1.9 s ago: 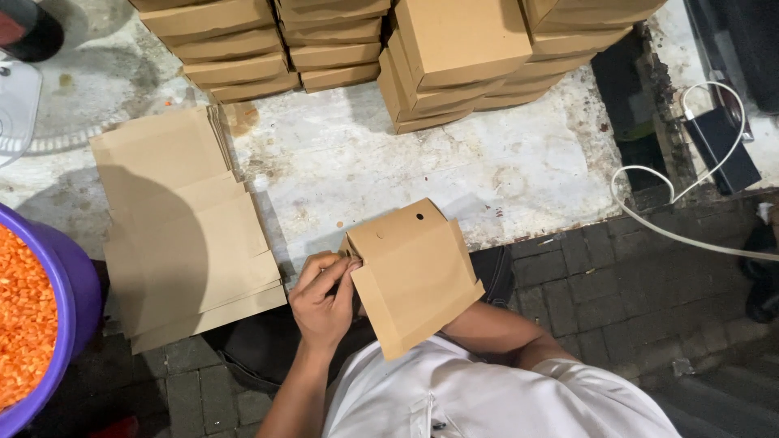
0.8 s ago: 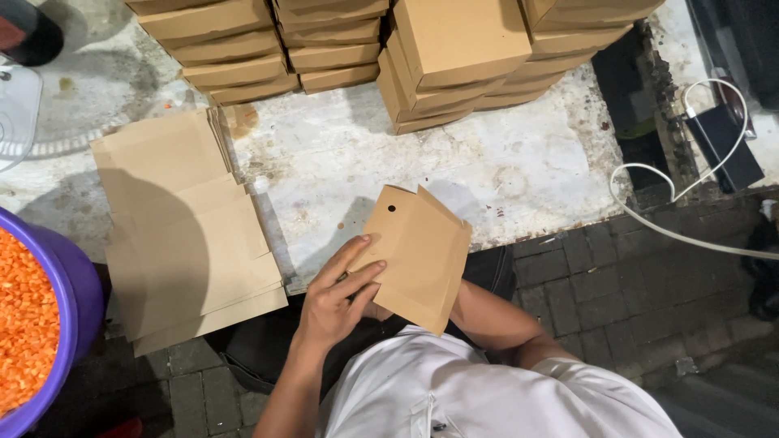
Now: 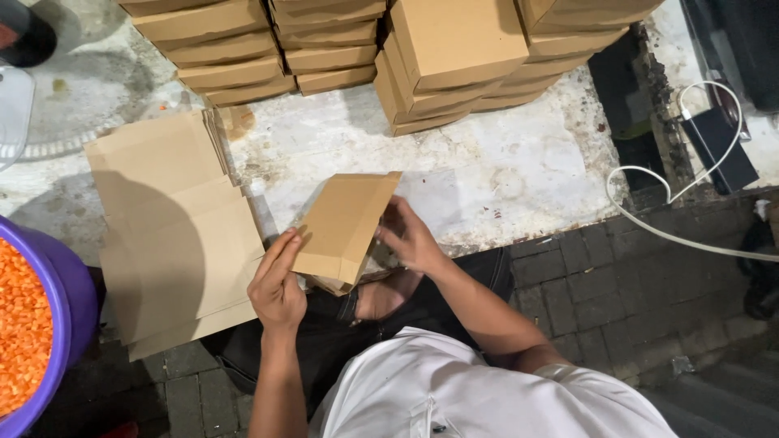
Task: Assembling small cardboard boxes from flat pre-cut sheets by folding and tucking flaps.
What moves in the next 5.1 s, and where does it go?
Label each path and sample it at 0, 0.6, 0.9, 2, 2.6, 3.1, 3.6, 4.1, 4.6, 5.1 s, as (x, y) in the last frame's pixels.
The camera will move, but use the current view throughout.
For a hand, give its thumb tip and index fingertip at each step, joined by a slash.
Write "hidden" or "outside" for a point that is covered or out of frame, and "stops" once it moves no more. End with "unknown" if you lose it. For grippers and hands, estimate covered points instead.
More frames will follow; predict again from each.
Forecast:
small brown cardboard box: (346, 230) (351, 229) (371, 232) (330, 256) (320, 268) (341, 257) (327, 252) (310, 249) stops
left hand: (284, 256)/(299, 237) (319, 268)/(318, 237) (368, 291)/(358, 241) (273, 258)/(283, 264) (273, 250)/(265, 229) (305, 267)/(252, 268) (383, 288)/(351, 275) (352, 271)/(345, 272) (354, 268)/(352, 271) (355, 268)/(357, 272)
right hand: (367, 229)/(373, 197) (387, 224)/(388, 193) (395, 212)/(398, 182) (369, 258)/(371, 202) (382, 235)/(356, 221) (379, 240)/(379, 228) (365, 267)/(372, 251) (361, 264)/(357, 255) (360, 262)/(362, 259) (360, 263)/(363, 262)

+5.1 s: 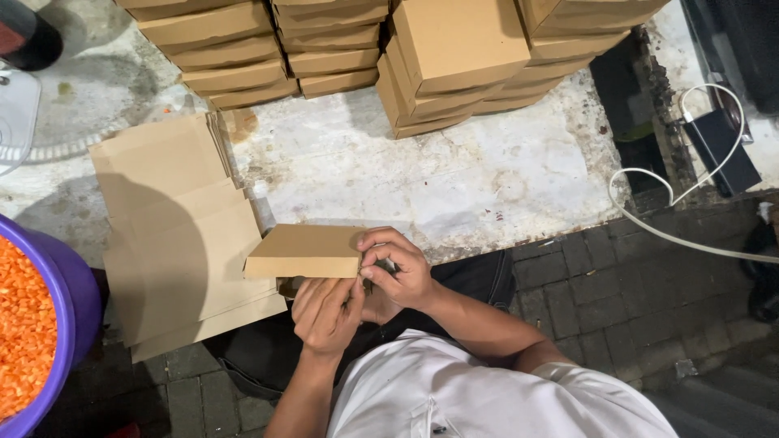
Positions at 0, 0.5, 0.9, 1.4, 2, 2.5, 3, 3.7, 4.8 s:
left hand: (357, 272)/(358, 276) (352, 271)/(353, 278) (353, 268)/(351, 273) (347, 263)/(345, 267) (350, 265)/(350, 266) (351, 267)/(344, 261) (355, 265)/(346, 259) (352, 261)/(351, 255) (351, 267)/(347, 262)

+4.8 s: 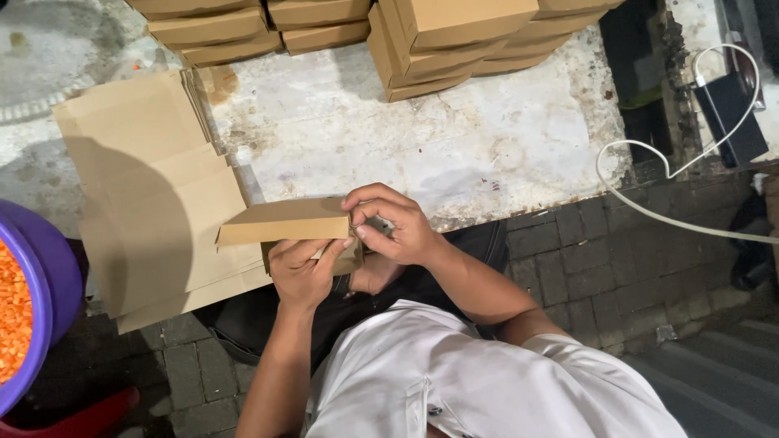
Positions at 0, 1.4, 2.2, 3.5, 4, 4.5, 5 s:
small brown cardboard box: (295, 231) (304, 236) (305, 230) (298, 226) (303, 222) (331, 220) (325, 223)
left hand: (343, 238)/(339, 233) (349, 238)/(347, 235) (363, 244)/(359, 232) (353, 233)/(347, 233) (354, 239)/(337, 226) (252, 223)/(206, 211) (275, 221)/(257, 214)
right hand: (355, 226)/(353, 225) (340, 256)/(335, 241) (351, 249)/(338, 230) (344, 251)/(331, 235) (348, 238)/(342, 222) (380, 207)/(380, 200) (377, 217)/(374, 206)

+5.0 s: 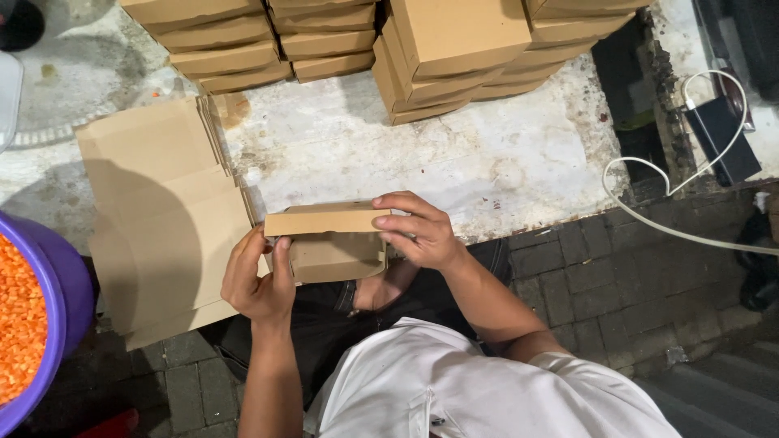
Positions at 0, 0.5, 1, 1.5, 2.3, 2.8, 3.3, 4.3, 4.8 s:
small brown cardboard box: (331, 238) (326, 238) (373, 229) (391, 226) (392, 229) (395, 230) (395, 228) (380, 213) (343, 196)
left hand: (283, 237)/(266, 230) (256, 235)/(251, 229) (331, 246)/(337, 248) (342, 252)/(342, 250) (341, 246)/(344, 247) (347, 247)/(349, 247) (353, 252)/(355, 248) (331, 241)/(334, 239) (294, 230)/(272, 213)
right hand: (381, 233)/(378, 223) (382, 223)/(381, 196) (366, 276)/(366, 241) (356, 250)/(363, 248) (356, 249)/(356, 244) (360, 249)/(362, 245) (360, 252)/(362, 246) (367, 230)/(374, 225) (399, 214)/(413, 181)

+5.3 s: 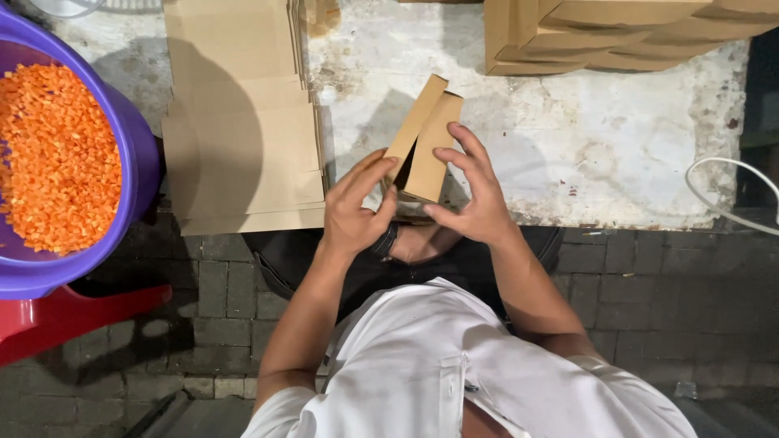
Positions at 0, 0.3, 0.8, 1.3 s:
small brown cardboard box: (420, 144) (428, 140) (429, 140) (444, 149)
left hand: (393, 185)/(395, 159) (403, 191)/(404, 166) (442, 197)/(420, 174) (431, 189)/(448, 175)
right hand: (420, 206)/(439, 147) (426, 191)/(433, 159) (448, 176)/(458, 142) (487, 175)/(499, 146)

